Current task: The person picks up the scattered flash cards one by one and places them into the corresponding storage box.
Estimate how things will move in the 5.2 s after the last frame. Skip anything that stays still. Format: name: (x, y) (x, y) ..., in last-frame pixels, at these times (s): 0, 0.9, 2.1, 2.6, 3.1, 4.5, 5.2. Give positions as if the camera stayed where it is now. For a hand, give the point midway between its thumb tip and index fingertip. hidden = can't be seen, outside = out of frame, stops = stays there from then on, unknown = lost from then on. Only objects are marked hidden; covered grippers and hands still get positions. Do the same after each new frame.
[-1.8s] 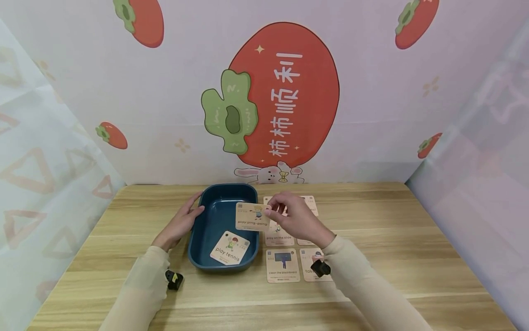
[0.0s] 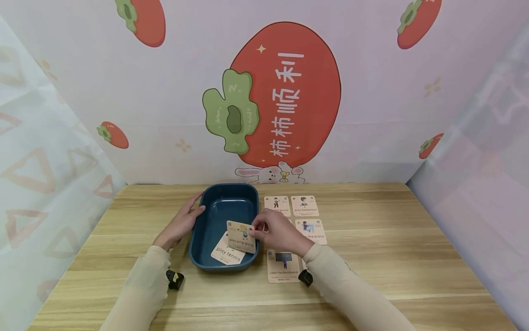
right hand: (250, 235) (254, 230) (284, 230) (299, 233) (311, 239) (325, 267) (327, 268)

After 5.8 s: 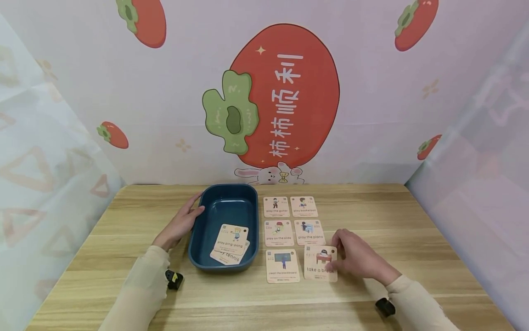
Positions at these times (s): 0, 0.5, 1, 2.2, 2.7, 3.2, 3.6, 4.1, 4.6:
"take a break" flash card: (321, 263) (321, 259) (319, 257) (310, 235) (300, 227) (292, 221) (283, 216) (273, 211) (262, 210)
right hand: (331, 259) (335, 255) (332, 254) (322, 233) (314, 224) (307, 218) (298, 214) (286, 209) (275, 208)

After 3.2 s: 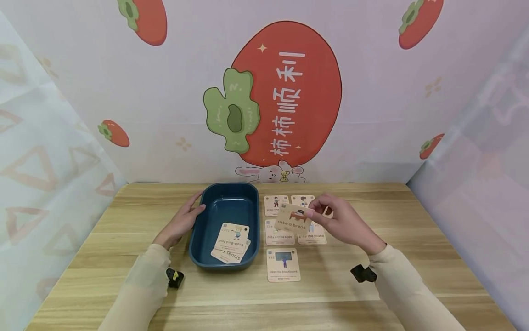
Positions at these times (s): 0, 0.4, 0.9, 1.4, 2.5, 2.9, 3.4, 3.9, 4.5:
"take a break" flash card: (293, 220) (285, 215) (274, 210) (263, 209) (242, 216) (242, 221) (241, 226) (241, 227) (239, 230)
right hand: (308, 217) (299, 213) (287, 208) (276, 207) (253, 212) (252, 217) (251, 224) (251, 226) (253, 221)

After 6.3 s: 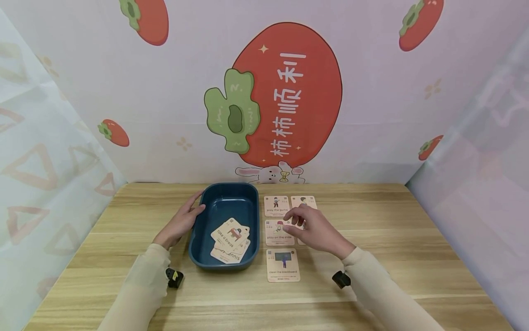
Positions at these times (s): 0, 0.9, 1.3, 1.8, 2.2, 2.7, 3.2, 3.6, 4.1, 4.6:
right hand: (284, 227) (291, 243) (290, 257) (292, 269) (293, 269) (294, 270) (296, 268) (297, 264) (296, 256) (297, 255)

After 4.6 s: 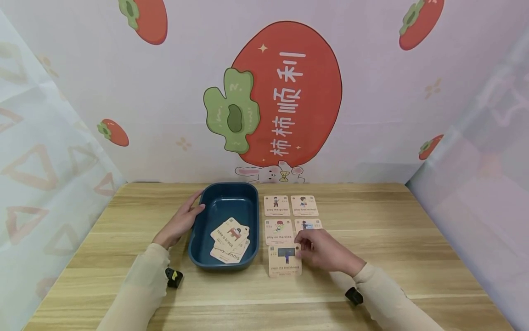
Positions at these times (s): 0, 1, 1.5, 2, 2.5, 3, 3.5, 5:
"clean the blackboard" flash card: (285, 260) (285, 251) (286, 243) (283, 232) (274, 223) (265, 216) (253, 211) (241, 224)
right hand: (297, 255) (297, 248) (298, 240) (294, 230) (286, 222) (277, 215) (265, 208) (250, 221)

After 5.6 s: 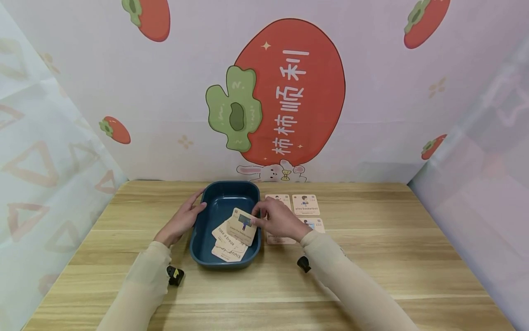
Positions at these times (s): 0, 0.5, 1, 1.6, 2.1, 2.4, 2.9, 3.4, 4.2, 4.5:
"clean the blackboard" flash card: (241, 226) (231, 234) stops
right hand: (251, 222) (252, 220) (258, 221) (272, 221) (288, 220) (299, 219) (314, 218) (319, 221) (318, 233) (317, 232)

